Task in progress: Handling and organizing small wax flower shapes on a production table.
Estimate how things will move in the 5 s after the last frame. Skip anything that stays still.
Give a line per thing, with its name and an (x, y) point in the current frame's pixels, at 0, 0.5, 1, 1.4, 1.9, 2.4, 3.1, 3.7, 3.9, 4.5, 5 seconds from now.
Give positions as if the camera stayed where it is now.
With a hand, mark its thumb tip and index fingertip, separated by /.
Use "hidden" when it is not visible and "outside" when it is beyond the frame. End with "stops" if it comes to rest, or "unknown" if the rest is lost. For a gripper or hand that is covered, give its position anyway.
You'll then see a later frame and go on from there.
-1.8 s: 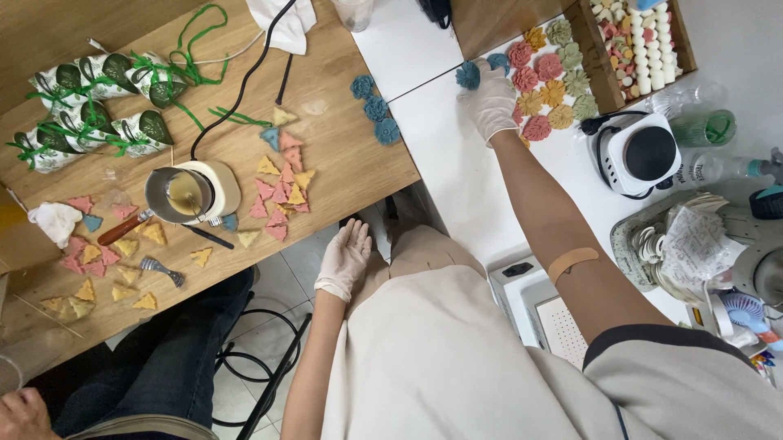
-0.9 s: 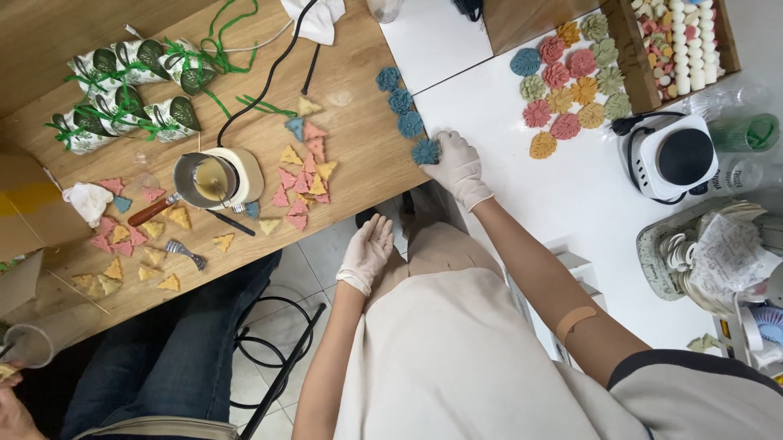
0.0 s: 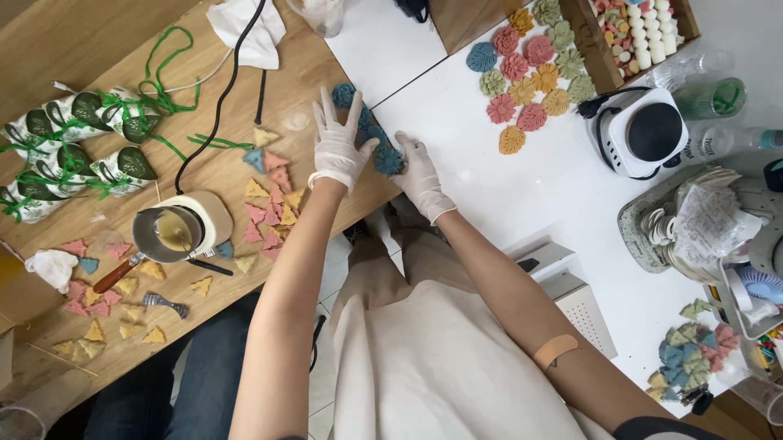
round blue wax flower: (481, 57) (481, 57) (481, 57) (481, 57) (481, 57) (490, 59) (417, 172) (402, 186) (400, 188) stops
left hand: (375, 143)/(357, 88) (382, 150)/(370, 99) (377, 135)/(370, 89) (377, 124)/(370, 78) (376, 127)/(324, 108) (349, 203)/(297, 183) (366, 227)/(322, 207) (387, 230)/(363, 202) (395, 233)/(375, 198) (397, 225)/(378, 191) (383, 204)/(368, 167)
right hand: (392, 179)/(398, 132) (389, 177)/(388, 131) (389, 168)/(393, 126) (388, 160)/(394, 118) (428, 124)/(451, 91) (492, 73)/(506, 35) (427, 177)/(414, 158) (412, 202)/(399, 176) (415, 205)/(401, 180) (415, 206)/(405, 181) (423, 175)/(396, 158)

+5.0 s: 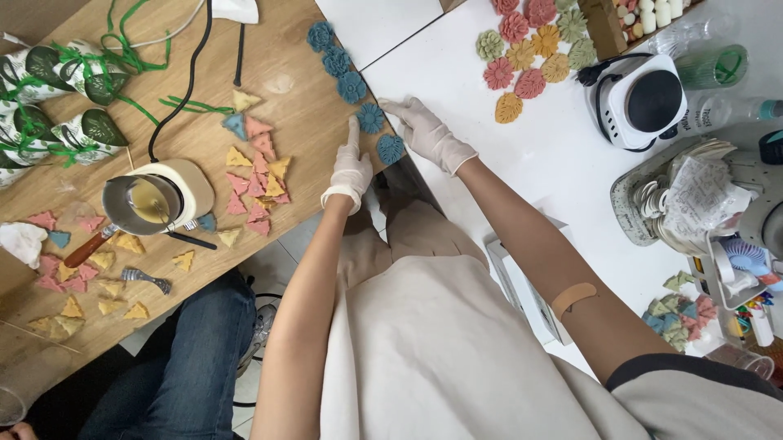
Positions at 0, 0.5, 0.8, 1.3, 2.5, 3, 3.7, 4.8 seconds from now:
blue wax flower: (351, 87) (351, 87) (351, 87) (350, 92) (360, 73) stops
blue wax flower: (321, 37) (321, 37) (321, 37) (321, 37) (321, 37) (308, 38) (344, 32) (344, 32)
orange-yellow wax flower: (508, 108) (508, 108) (508, 108) (508, 108) (508, 108) (508, 108) (508, 108) (528, 99)
left hand: (365, 155)/(349, 114) (363, 156)/(353, 114) (348, 137)/(327, 99) (348, 139)/(333, 97) (326, 108)/(325, 72) (286, 52)/(274, 7) (320, 52)/(278, 16) (370, 205)/(312, 190)
right hand: (407, 120)/(377, 100) (409, 123)/(380, 108) (398, 100)/(370, 76) (388, 105)/(357, 84) (361, 74)/(342, 55) (401, 103)/(374, 78) (465, 157)/(467, 138) (521, 104)/(556, 96)

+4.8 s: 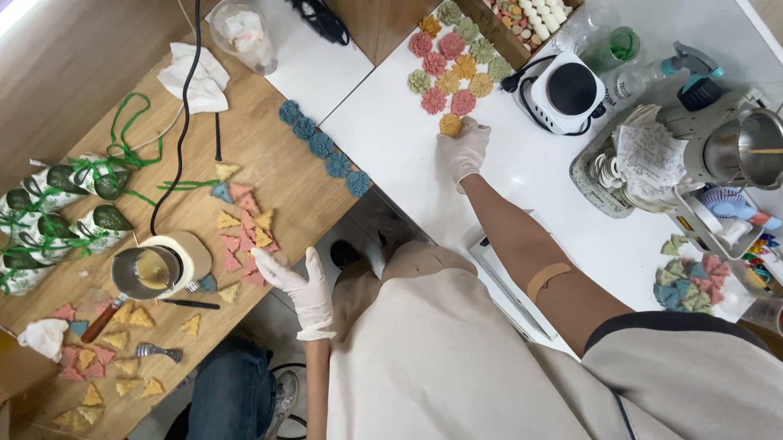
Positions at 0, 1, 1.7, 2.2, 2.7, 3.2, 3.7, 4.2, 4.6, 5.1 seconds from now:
orange-yellow wax flower: (450, 125) (367, 178) (333, 185) (321, 188) (315, 183) (295, 192) (289, 221) (313, 198) stops
left hand: (314, 251)/(255, 250) (363, 192)/(349, 168) (329, 206)/(313, 184) (317, 207)/(290, 184) (257, 201)/(282, 181) (249, 207)/(237, 196) (285, 225)/(273, 216) (310, 201)/(298, 195) stops
right hand: (436, 131)/(465, 117) (376, 194)/(371, 175) (345, 187)/(333, 174) (333, 181)/(325, 172) (325, 172)/(315, 165) (305, 185)/(296, 175) (333, 185)/(325, 183) (409, 175)/(400, 176) (411, 167)/(404, 169) (419, 166)/(409, 168)

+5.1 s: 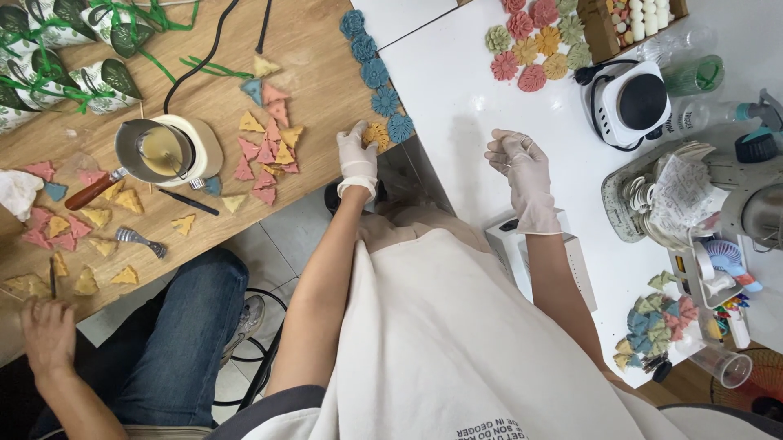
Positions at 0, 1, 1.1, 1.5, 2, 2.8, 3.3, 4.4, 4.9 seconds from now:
pink wax flower: (531, 78) (537, 75) (535, 76) (535, 73) (530, 75) (371, 95) (368, 98) (375, 108) (375, 108)
left hand: (374, 143)/(365, 124) (369, 158)/(357, 142) (367, 161)/(356, 145) (354, 165)/(341, 152) (364, 166)/(354, 153) (357, 174)/(344, 163) (352, 184)/(339, 173) (362, 177)/(353, 165) (375, 178)/(366, 166)
right hand: (508, 137)/(496, 136) (545, 81)/(550, 68) (547, 78)/(545, 67) (537, 70)/(546, 65) (536, 72)/(542, 71) (368, 94)/(372, 89) (368, 97)/(370, 94) (453, 74)/(450, 62) (577, 66)/(589, 53)

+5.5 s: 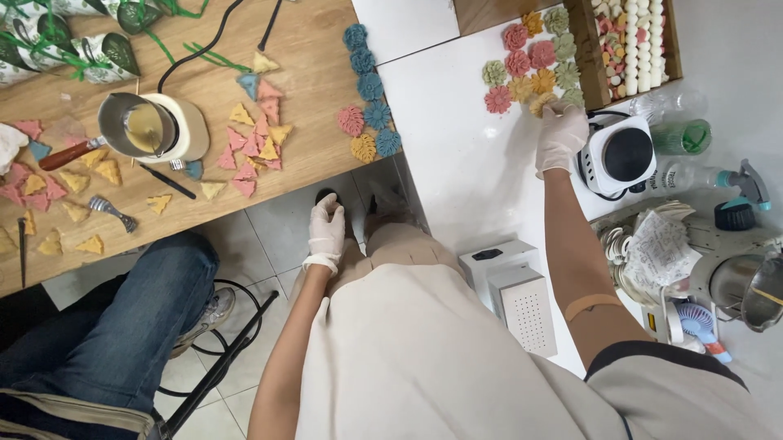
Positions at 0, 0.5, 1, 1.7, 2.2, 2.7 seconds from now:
pale yellow wax flower: (542, 105) (342, 92) (343, 90) (357, 107) (364, 124) (364, 124)
left hand: (340, 208)/(334, 196) (318, 212)/(311, 199) (308, 215)/(300, 203) (320, 204)/(315, 189) (354, 174)/(342, 149) (378, 181)/(362, 150)
right hand: (544, 108)/(555, 109) (341, 96)/(344, 90) (337, 93)/(341, 92) (362, 112)/(364, 95) (521, 194)/(527, 187) (602, 142)/(608, 136)

